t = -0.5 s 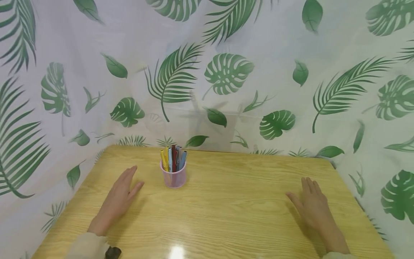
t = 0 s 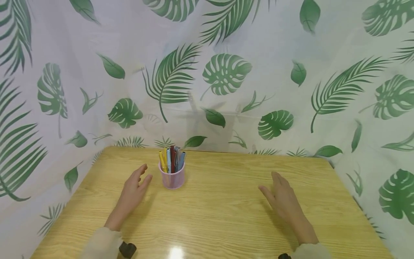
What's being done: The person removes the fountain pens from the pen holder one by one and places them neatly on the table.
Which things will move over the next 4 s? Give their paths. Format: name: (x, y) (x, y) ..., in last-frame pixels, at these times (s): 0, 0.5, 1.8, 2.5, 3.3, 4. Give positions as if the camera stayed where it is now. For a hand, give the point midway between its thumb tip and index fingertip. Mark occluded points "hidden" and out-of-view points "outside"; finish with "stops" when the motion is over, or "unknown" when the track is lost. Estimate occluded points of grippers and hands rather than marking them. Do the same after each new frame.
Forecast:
pink pen holder: (172, 177) (172, 177) (172, 176) (176, 179) (183, 185) (189, 193)
blue fountain pen: (181, 161) (181, 161) (182, 161) (185, 163) (193, 169) (200, 176)
grayish-pink fountain pen: (178, 158) (178, 158) (178, 157) (181, 160) (190, 167) (197, 173)
left hand: (160, 166) (165, 161) (172, 159) (176, 161) (183, 166) (188, 172)
right hand: (267, 175) (243, 170) (196, 162) (192, 162) (201, 165) (207, 172)

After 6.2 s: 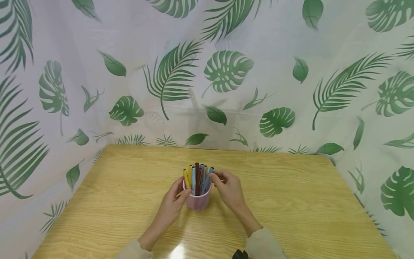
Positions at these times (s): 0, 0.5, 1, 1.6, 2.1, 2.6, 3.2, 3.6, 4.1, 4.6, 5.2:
blue fountain pen: (208, 181) (211, 179) (213, 178) (221, 174) (233, 170) (251, 171) (258, 180) (251, 186) (240, 191) (233, 196) (228, 202)
right hand: (216, 171) (221, 168) (228, 165) (236, 163) (247, 159) (264, 159) (267, 166) (260, 171) (248, 174) (242, 178) (236, 182)

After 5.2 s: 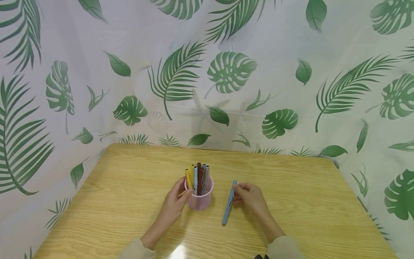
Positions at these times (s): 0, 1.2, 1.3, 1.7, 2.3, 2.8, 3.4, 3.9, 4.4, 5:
blue fountain pen: (230, 202) (228, 207) (228, 207) (227, 207) (233, 209) (231, 213) stops
right hand: (238, 183) (237, 186) (237, 186) (237, 187) (238, 182) (230, 173) (219, 167) (213, 168) stops

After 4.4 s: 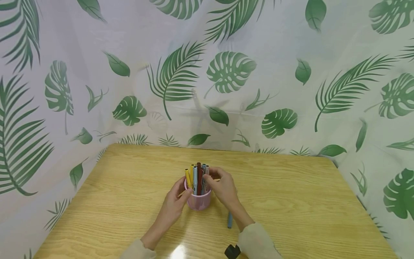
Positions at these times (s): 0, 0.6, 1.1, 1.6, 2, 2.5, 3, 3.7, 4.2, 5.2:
grayish-pink fountain pen: (207, 180) (208, 179) (211, 178) (214, 178) (218, 176) (223, 175) (231, 174) (249, 174) (263, 179) (267, 188)
right hand: (212, 170) (214, 168) (219, 165) (226, 164) (231, 163) (235, 163) (243, 161) (259, 162) (270, 165) (272, 172)

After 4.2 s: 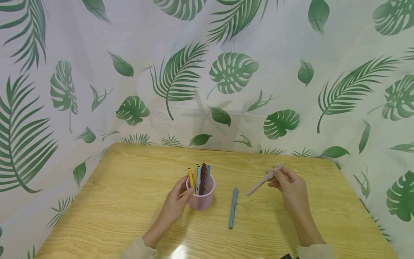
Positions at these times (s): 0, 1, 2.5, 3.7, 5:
grayish-pink fountain pen: (265, 180) (269, 189) (246, 206) (242, 209) (238, 219)
right hand: (272, 165) (274, 173) (253, 186) (250, 189) (239, 178)

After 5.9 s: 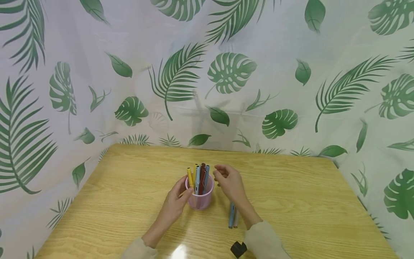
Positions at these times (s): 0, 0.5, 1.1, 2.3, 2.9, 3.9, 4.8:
blue fountain pen: (206, 178) (206, 178) (206, 179) (211, 178) (214, 179) (221, 176) (242, 177)
right hand: (220, 166) (215, 166) (212, 168) (220, 168) (223, 168) (232, 167) (251, 162)

